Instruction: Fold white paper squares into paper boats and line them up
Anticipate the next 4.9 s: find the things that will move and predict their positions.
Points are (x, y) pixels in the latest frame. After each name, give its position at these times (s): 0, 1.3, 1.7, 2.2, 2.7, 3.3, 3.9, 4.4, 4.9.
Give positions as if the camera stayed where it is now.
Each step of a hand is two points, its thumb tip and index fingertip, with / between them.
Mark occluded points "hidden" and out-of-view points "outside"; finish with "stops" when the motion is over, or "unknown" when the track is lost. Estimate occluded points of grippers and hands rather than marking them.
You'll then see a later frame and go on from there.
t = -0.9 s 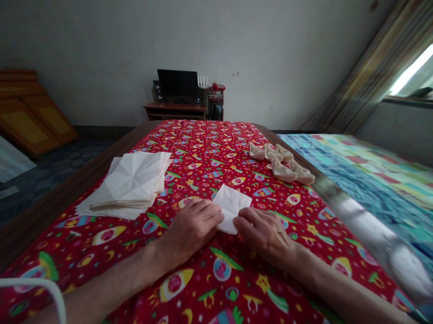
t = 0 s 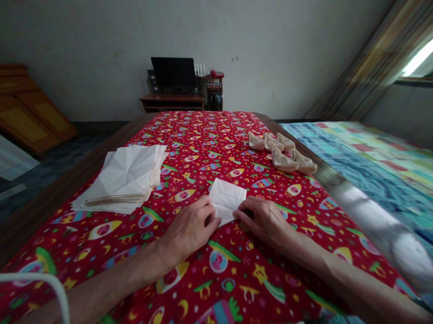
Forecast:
folded white paper: (227, 200) (227, 199) (226, 199) (227, 199) (226, 200) (236, 196) (231, 205) (230, 205) (228, 205)
left hand: (217, 217)/(210, 225) (221, 225)/(234, 219) (219, 228)/(232, 219) (219, 228)/(232, 219) (217, 228)/(224, 220) (213, 191)/(221, 187) (208, 214)/(227, 208) (203, 217)/(227, 205) (214, 225)/(225, 202)
right hand: (237, 213)/(241, 219) (246, 234)/(238, 222) (248, 232)/(242, 223) (247, 233)/(240, 225) (243, 218)/(249, 227) (248, 196)/(245, 181) (244, 208)/(242, 213) (239, 201)/(234, 202) (233, 205)/(231, 204)

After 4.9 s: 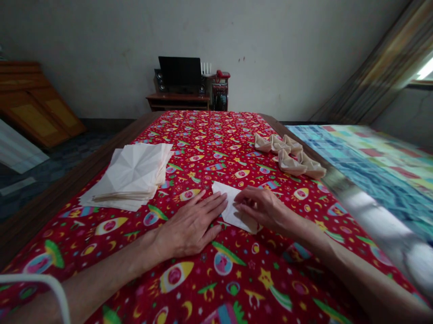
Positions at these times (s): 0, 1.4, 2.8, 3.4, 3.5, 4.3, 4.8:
left hand: (219, 227)/(230, 204) (223, 230)/(232, 213) (225, 200)/(235, 196) (231, 199)/(226, 199) (231, 198)/(226, 198) (230, 199)/(231, 196) (230, 199)/(231, 197)
right hand: (239, 207)/(236, 206) (251, 230)/(244, 233) (238, 206)/(242, 206) (239, 206)/(242, 206) (239, 206)/(242, 206) (238, 206)/(242, 206) (239, 208)/(235, 206)

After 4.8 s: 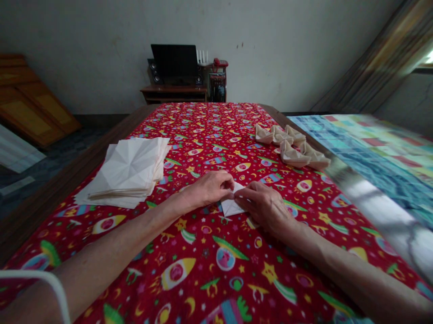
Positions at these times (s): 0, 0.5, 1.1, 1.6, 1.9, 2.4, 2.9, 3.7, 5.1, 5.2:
folded white paper: (232, 202) (231, 196) (230, 196) (229, 196) (230, 195) (232, 200) (232, 201) (231, 195) stops
left hand: (231, 193)/(232, 191) (212, 196)/(226, 197) (199, 205)/(223, 193) (201, 214)/(227, 208) (207, 203)/(226, 193) (231, 193)/(228, 191) (231, 191)/(227, 190) (218, 221)/(232, 203) (224, 230)/(239, 213) (225, 231)/(239, 213)
right hand: (241, 202)/(237, 200) (239, 201)/(242, 206) (239, 200)/(243, 206) (238, 199)/(242, 207) (239, 200)/(243, 207) (241, 201)/(236, 198) (241, 200)/(238, 198) (241, 200)/(243, 208) (243, 199)/(242, 203) (249, 202)/(242, 201)

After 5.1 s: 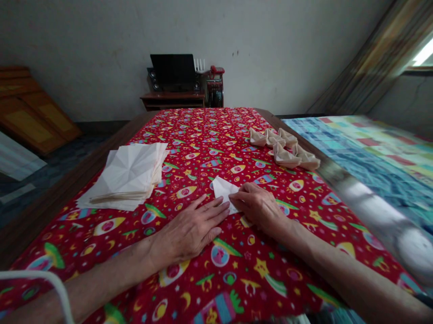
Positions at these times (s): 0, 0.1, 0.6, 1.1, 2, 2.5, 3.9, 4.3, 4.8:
left hand: (219, 229)/(234, 213) (220, 230)/(233, 213) (220, 230)/(233, 215) (230, 211)/(227, 214) (228, 196)/(224, 176) (225, 191)/(222, 182) (233, 219)/(241, 193) (218, 217)/(229, 198) (219, 189)/(215, 178)
right hand: (237, 200)/(237, 204) (243, 203)/(237, 202) (248, 242)/(237, 215) (251, 213)/(252, 217) (240, 181)/(239, 181) (238, 187)/(239, 185) (248, 208)/(231, 194) (250, 199)/(244, 198) (239, 188)/(242, 182)

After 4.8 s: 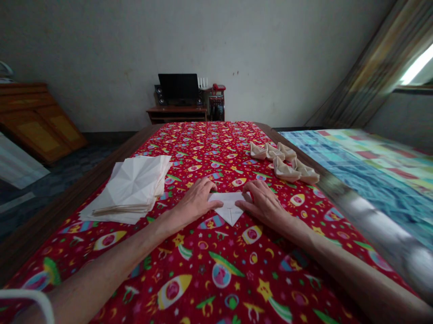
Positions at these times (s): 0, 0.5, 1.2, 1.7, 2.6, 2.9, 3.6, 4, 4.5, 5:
left hand: (220, 202)/(216, 191) (219, 207)/(212, 205) (216, 202)/(217, 206) (216, 214)/(217, 216) (213, 201)/(209, 208) (216, 202)/(221, 191) (220, 219)/(240, 208) (212, 222)/(234, 210) (194, 221)/(215, 209) (208, 196)/(221, 195)
right hand: (240, 201)/(243, 195) (242, 204)/(242, 188) (246, 205)/(246, 208) (251, 213)/(248, 217) (249, 201)/(255, 208) (249, 201)/(255, 208) (251, 210)/(237, 193) (258, 229)/(241, 212) (260, 224)/(243, 212) (235, 208)/(236, 208)

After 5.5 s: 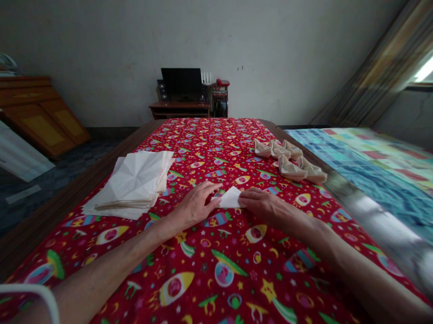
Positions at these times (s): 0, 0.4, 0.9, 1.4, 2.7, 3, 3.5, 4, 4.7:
folded white paper: (231, 198) (228, 197) (225, 189) (227, 190) (235, 206) stops
left hand: (220, 198)/(224, 185) (224, 203)/(228, 190) (234, 196)/(224, 171) (231, 198)/(237, 177) (223, 203)/(239, 194) (222, 205)/(239, 194) (222, 207)/(239, 199) (232, 214)/(236, 210) (232, 219)/(240, 222)
right hand: (248, 207)/(239, 211) (240, 207)/(237, 205) (238, 198)/(237, 197) (237, 197)/(238, 196) (247, 201)/(245, 204) (246, 203)/(246, 207) (248, 205)/(244, 207) (249, 211)/(241, 205) (250, 212)/(244, 211)

